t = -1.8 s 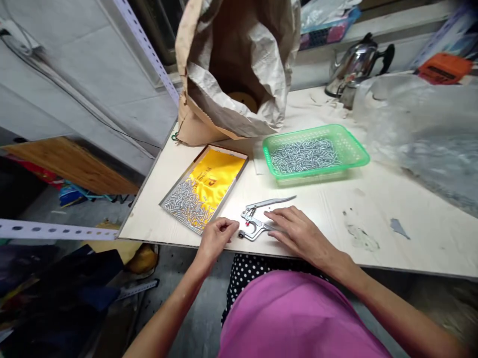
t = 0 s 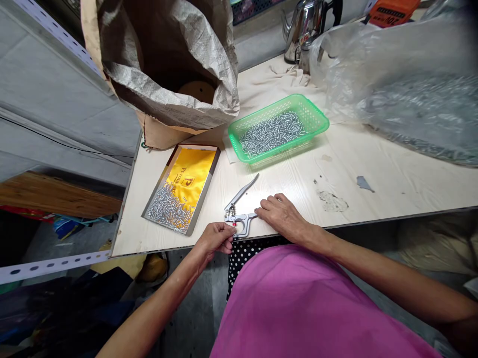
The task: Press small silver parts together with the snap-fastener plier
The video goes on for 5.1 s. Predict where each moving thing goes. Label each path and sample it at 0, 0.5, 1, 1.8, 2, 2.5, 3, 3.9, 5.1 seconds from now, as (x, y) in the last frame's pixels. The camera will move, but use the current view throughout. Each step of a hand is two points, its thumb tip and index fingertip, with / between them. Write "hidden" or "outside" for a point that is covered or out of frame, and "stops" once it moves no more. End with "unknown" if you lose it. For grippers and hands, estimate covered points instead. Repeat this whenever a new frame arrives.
silver snap-fastener plier: (243, 215) (243, 213) (242, 213) (251, 209) (255, 206) (253, 204) (239, 210) (227, 207) (238, 208)
left hand: (239, 229)/(234, 233) (241, 229)/(235, 233) (243, 228)/(234, 234) (254, 213)/(253, 190) (256, 211)/(253, 192) (254, 206)/(249, 195) (279, 227)/(275, 212) (243, 224)/(245, 216) (209, 211)/(211, 213)
right hand: (263, 213)/(261, 217) (261, 220)/(245, 186) (262, 217)/(246, 192) (262, 220)/(253, 196) (265, 215)/(259, 194) (261, 206)/(257, 195) (257, 179)/(256, 182) (206, 176)/(202, 181) (254, 211)/(253, 213)

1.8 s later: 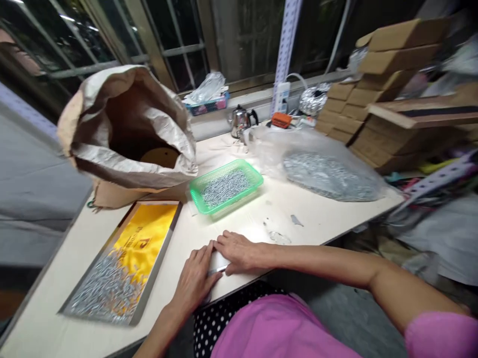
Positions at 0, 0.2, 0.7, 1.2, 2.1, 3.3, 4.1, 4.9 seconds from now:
silver snap-fastener plier: (216, 265) (220, 260) (217, 258) (203, 269) (188, 267) (203, 267) (196, 264) (197, 265)
left hand: (218, 268)/(216, 243) (220, 266)/(216, 245) (218, 261)/(213, 249) (243, 280)/(238, 263) (205, 285)/(208, 275) (168, 277)/(170, 280) (195, 278)/(190, 290) (197, 278)/(190, 290)
right hand: (227, 276)/(217, 249) (230, 269)/(222, 247) (225, 259)/(220, 248) (219, 231)/(219, 233) (165, 237)/(161, 242) (218, 267)/(218, 270) (211, 258)/(213, 261) (211, 256)/(213, 260)

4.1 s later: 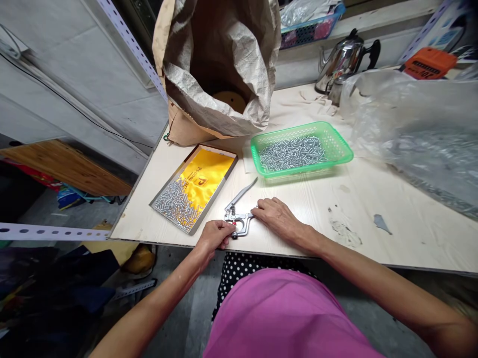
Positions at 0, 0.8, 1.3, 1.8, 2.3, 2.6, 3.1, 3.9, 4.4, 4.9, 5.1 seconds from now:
silver snap-fastener plier: (242, 214) (242, 215) (243, 214) (243, 214) (244, 218) (247, 224) (247, 223) (248, 223) (266, 218) (264, 213) (252, 213)
small silver pin: (235, 229) (235, 228) (235, 226) (238, 227) (239, 232) (241, 239) (241, 240) hidden hidden hidden hidden
left hand: (240, 225)/(233, 231) (242, 225)/(234, 231) (244, 225)/(234, 230) (247, 226)/(235, 233) (250, 231)/(236, 237) (253, 240)/(237, 244) (248, 239)/(237, 246) (244, 233)/(241, 225) (267, 227)/(264, 207) (265, 222)/(261, 206) (271, 231)/(272, 212)
right hand: (258, 215)/(258, 218) (258, 213)/(258, 217) (259, 212)/(257, 217) (261, 214)/(256, 217) (262, 217)/(259, 221) (267, 226)/(263, 228) (265, 233)/(248, 200) (263, 225)/(261, 211) (276, 227)/(270, 208) (271, 221)/(269, 207) (273, 213)/(271, 201)

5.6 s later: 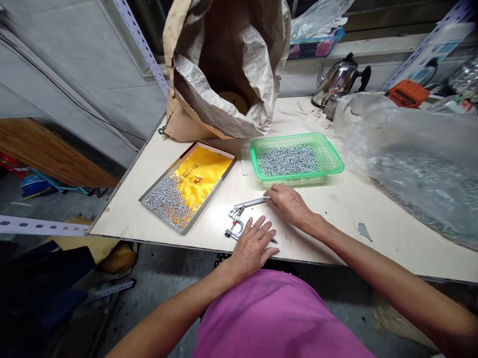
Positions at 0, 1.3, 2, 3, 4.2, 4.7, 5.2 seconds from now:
silver snap-fastener plier: (244, 218) (249, 216) (249, 213) (249, 214) (249, 224) (251, 225) (264, 222)
small silver pin: hidden hidden hidden (240, 226) (242, 241) (242, 241) hidden
left hand: (278, 250)/(278, 234) (188, 203)/(191, 205) (190, 204)/(191, 208) (247, 223)/(236, 229) (251, 243)/(239, 246) (242, 239)/(235, 250) (258, 233)/(264, 209)
right hand: (267, 199)/(266, 200) (268, 226)/(261, 218) (261, 222)/(256, 217) (265, 221)/(258, 218) (264, 235)/(255, 200) (262, 232)/(264, 215) (271, 240)/(266, 210)

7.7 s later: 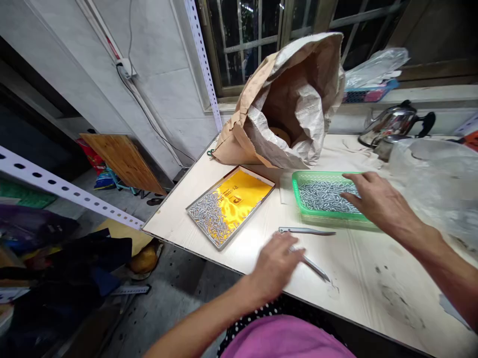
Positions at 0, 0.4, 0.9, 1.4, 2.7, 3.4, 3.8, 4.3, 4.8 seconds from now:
silver snap-fastener plier: (294, 245) (293, 244) (295, 241) (295, 248) (295, 250) (296, 257) (294, 259) (294, 259) (306, 264)
small silver pin: hidden hidden hidden (272, 244) (280, 259) (280, 269) (279, 273) (279, 272) hidden
left hand: (297, 258)/(301, 251) (222, 215)/(222, 219) (224, 212)/(221, 218) (270, 244)/(267, 247) (288, 259)/(276, 261) (289, 272)/(278, 274) (288, 276)/(278, 278) (284, 274)/(277, 278) (300, 276)/(308, 251)
right hand: (342, 187)/(342, 179) (307, 266)/(300, 256) (307, 258)/(305, 260) (309, 261)/(301, 256) (312, 262)/(303, 257) (309, 268)/(306, 265) (303, 276)/(297, 233) (304, 272)/(304, 250) (310, 280)/(310, 253)

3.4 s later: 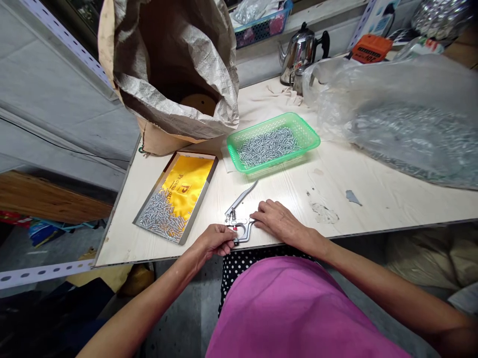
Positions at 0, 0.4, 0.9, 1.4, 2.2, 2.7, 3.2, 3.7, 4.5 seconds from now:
silver snap-fastener plier: (241, 220) (242, 221) (241, 222) (251, 221) (253, 214) (237, 221) (235, 225) stops
small silver pin: (236, 235) (237, 238) (237, 238) hidden hidden hidden hidden (211, 232) (206, 224)
left hand: (242, 234)/(234, 240) (243, 238)/(236, 243) (240, 238)/(235, 245) (253, 232)/(254, 208) (259, 217)/(252, 205) (281, 245)/(274, 224) (287, 286)/(283, 272) (166, 219)/(171, 216) (188, 217)/(190, 219)
right hand: (257, 222)/(256, 221) (257, 230)/(242, 196) (256, 227)/(253, 208) (262, 230)/(256, 209) (264, 212)/(262, 206) (258, 191)/(261, 194) (227, 233)/(232, 232) (221, 234)/(223, 235) (209, 226)/(203, 225)

